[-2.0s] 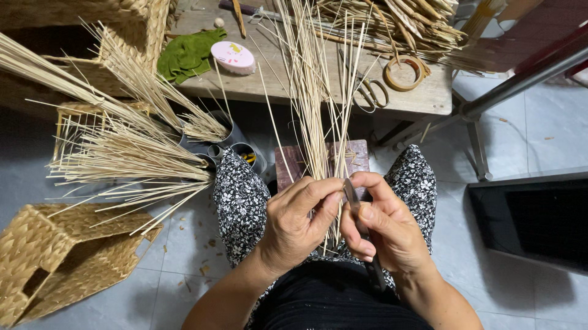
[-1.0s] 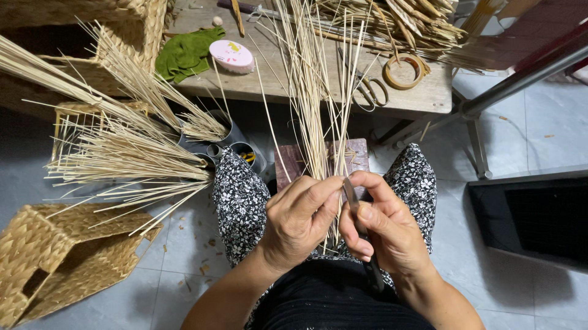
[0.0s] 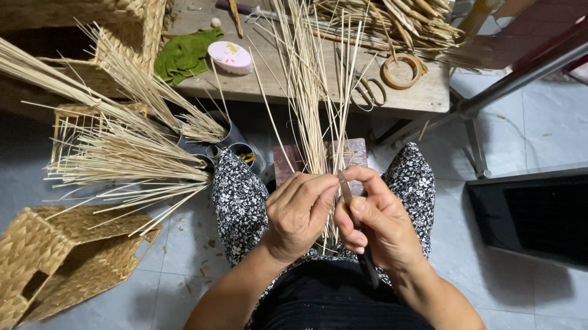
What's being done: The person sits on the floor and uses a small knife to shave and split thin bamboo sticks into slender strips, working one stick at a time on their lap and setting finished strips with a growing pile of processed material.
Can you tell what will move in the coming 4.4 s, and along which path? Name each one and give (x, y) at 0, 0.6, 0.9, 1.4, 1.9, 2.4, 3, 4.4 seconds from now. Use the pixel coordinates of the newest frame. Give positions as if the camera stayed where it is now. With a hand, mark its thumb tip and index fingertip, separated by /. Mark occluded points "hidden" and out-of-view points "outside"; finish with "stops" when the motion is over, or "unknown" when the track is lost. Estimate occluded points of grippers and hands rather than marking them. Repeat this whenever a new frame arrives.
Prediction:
small dark knife: (356, 227) (356, 228) (337, 214) (359, 165) (418, 122) (367, 141) (388, 129) (361, 213)
thin bamboo stick: (278, 142) (281, 145) (327, 212) (339, 188) (383, 151) (360, 162) (362, 159) (340, 173)
left hand: (334, 183)/(332, 176) (330, 182)/(331, 175) (321, 210)/(312, 206) (315, 248)/(311, 262) (268, 277)/(251, 279) (297, 196)/(306, 181) (329, 204)/(337, 212) (318, 192)/(326, 194)
right hand: (359, 201)/(345, 177) (355, 199)/(343, 177) (342, 220)/(334, 198) (350, 184)/(360, 153) (415, 129)/(436, 101) (370, 153)/(374, 133) (395, 137)/(400, 118) (340, 166)/(337, 174)

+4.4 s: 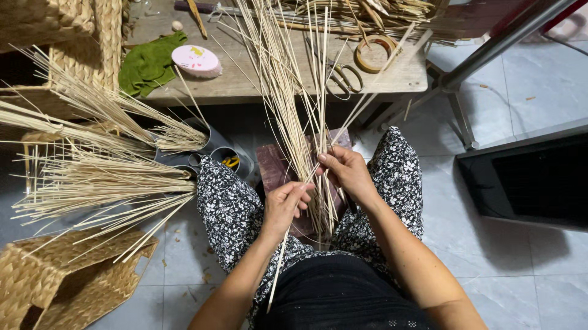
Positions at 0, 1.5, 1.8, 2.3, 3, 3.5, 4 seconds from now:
left hand: (304, 185)/(313, 186) (287, 113)/(285, 101) (297, 128)/(286, 113) (327, 143)/(294, 128) (326, 149)/(304, 138) (321, 150)/(315, 146) (318, 148)/(315, 141)
right hand: (322, 156)/(320, 164) (332, 133)/(333, 132) (329, 129)/(337, 127) (331, 127)/(330, 132) (329, 140)/(326, 127) (330, 130)/(333, 131) (335, 129)/(336, 128)

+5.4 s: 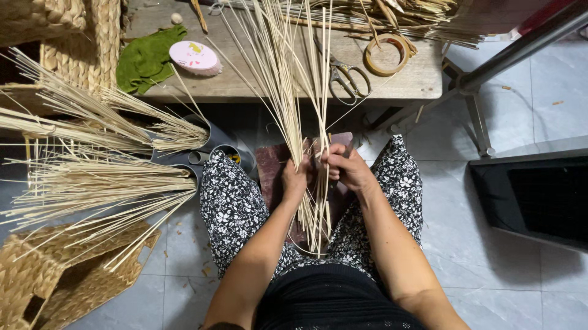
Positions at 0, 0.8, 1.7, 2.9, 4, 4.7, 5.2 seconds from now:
right hand: (326, 155)/(322, 155) (321, 152)/(322, 160) (315, 150)/(314, 154) (319, 147)/(317, 154) (321, 148)/(321, 142) (316, 152)/(318, 150) (325, 146)/(323, 145)

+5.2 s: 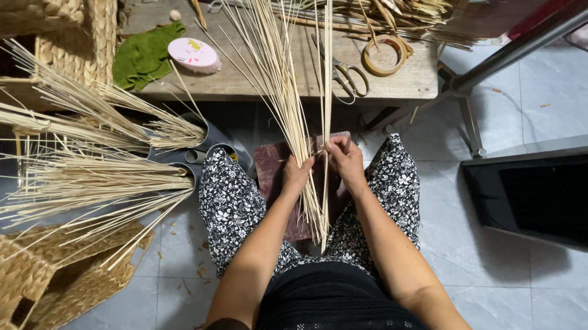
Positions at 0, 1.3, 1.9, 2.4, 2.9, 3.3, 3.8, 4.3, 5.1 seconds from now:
small dark knife: hidden hidden (350, 227) (358, 259) (346, 278) (334, 262) (338, 271) stops
thin bamboo stick: hidden hidden outside outside (162, 319) (179, 297) (191, 286) stops
small bunch of bamboo sticks: (327, 115) (317, 155) stops
left hand: (314, 153)/(303, 149) outside unknown
right hand: (326, 140)/(325, 140) (352, 212)/(344, 207) (359, 234)/(337, 220) (362, 250)/(346, 206) (355, 262)/(343, 211) (342, 254)/(326, 211) (349, 258)/(334, 211) stops

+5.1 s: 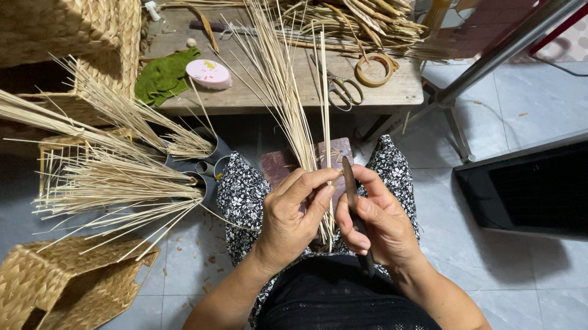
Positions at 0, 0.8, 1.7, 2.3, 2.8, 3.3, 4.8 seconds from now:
small dark knife: (357, 215) (356, 215) (353, 212) (360, 211) (354, 208) (320, 240) (316, 228)
thin bamboo stick: (237, 226) (237, 227) (236, 230) (237, 232) (334, 175) (302, 196) (294, 181)
left hand: (332, 188)/(333, 172) (329, 186)/(334, 169) (327, 187)/(326, 178) (332, 189)/(333, 182) (328, 182)/(320, 157) (358, 126)/(350, 121) (367, 86)/(370, 90)
right hand: (365, 200)/(349, 168) (362, 198)/(346, 171) (357, 194)/(342, 169) (365, 191)/(347, 165) (355, 189)/(342, 175) (302, 216)/(288, 204) (295, 204)/(285, 198)

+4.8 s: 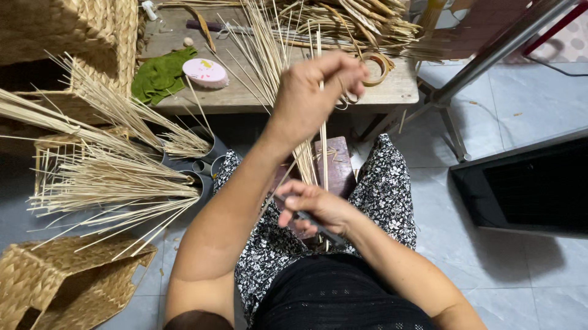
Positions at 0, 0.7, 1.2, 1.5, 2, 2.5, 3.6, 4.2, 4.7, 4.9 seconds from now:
small dark knife: (311, 221) (327, 206) (339, 207) (348, 198) hidden hidden (325, 156) (360, 142) (399, 127) (419, 119)
thin bamboo stick: (289, 172) (299, 170) (295, 134) hidden hidden hidden hidden hidden hidden hidden
thin bamboo stick: hidden hidden hidden hidden hidden (335, 124) (334, 127) (332, 121) (354, 112) (409, 103)
left hand: (360, 78)/(363, 82) (316, 130)/(319, 131) (296, 128)/(299, 122) (301, 161)/(299, 153) (309, 178)/(311, 171) (324, 178)/(325, 171) (321, 187)/(317, 178) (325, 185)/(323, 188) (347, 189)/(346, 189) (341, 184)/(342, 189)
right hand: (290, 197)/(281, 191) (308, 183)/(299, 178) (329, 187)/(320, 188) (338, 168)/(330, 167) (324, 150)/(330, 148) (330, 148)/(332, 147) (323, 157)/(328, 156) (330, 143)/(327, 142) (353, 135)/(349, 134) (393, 120)/(390, 119)

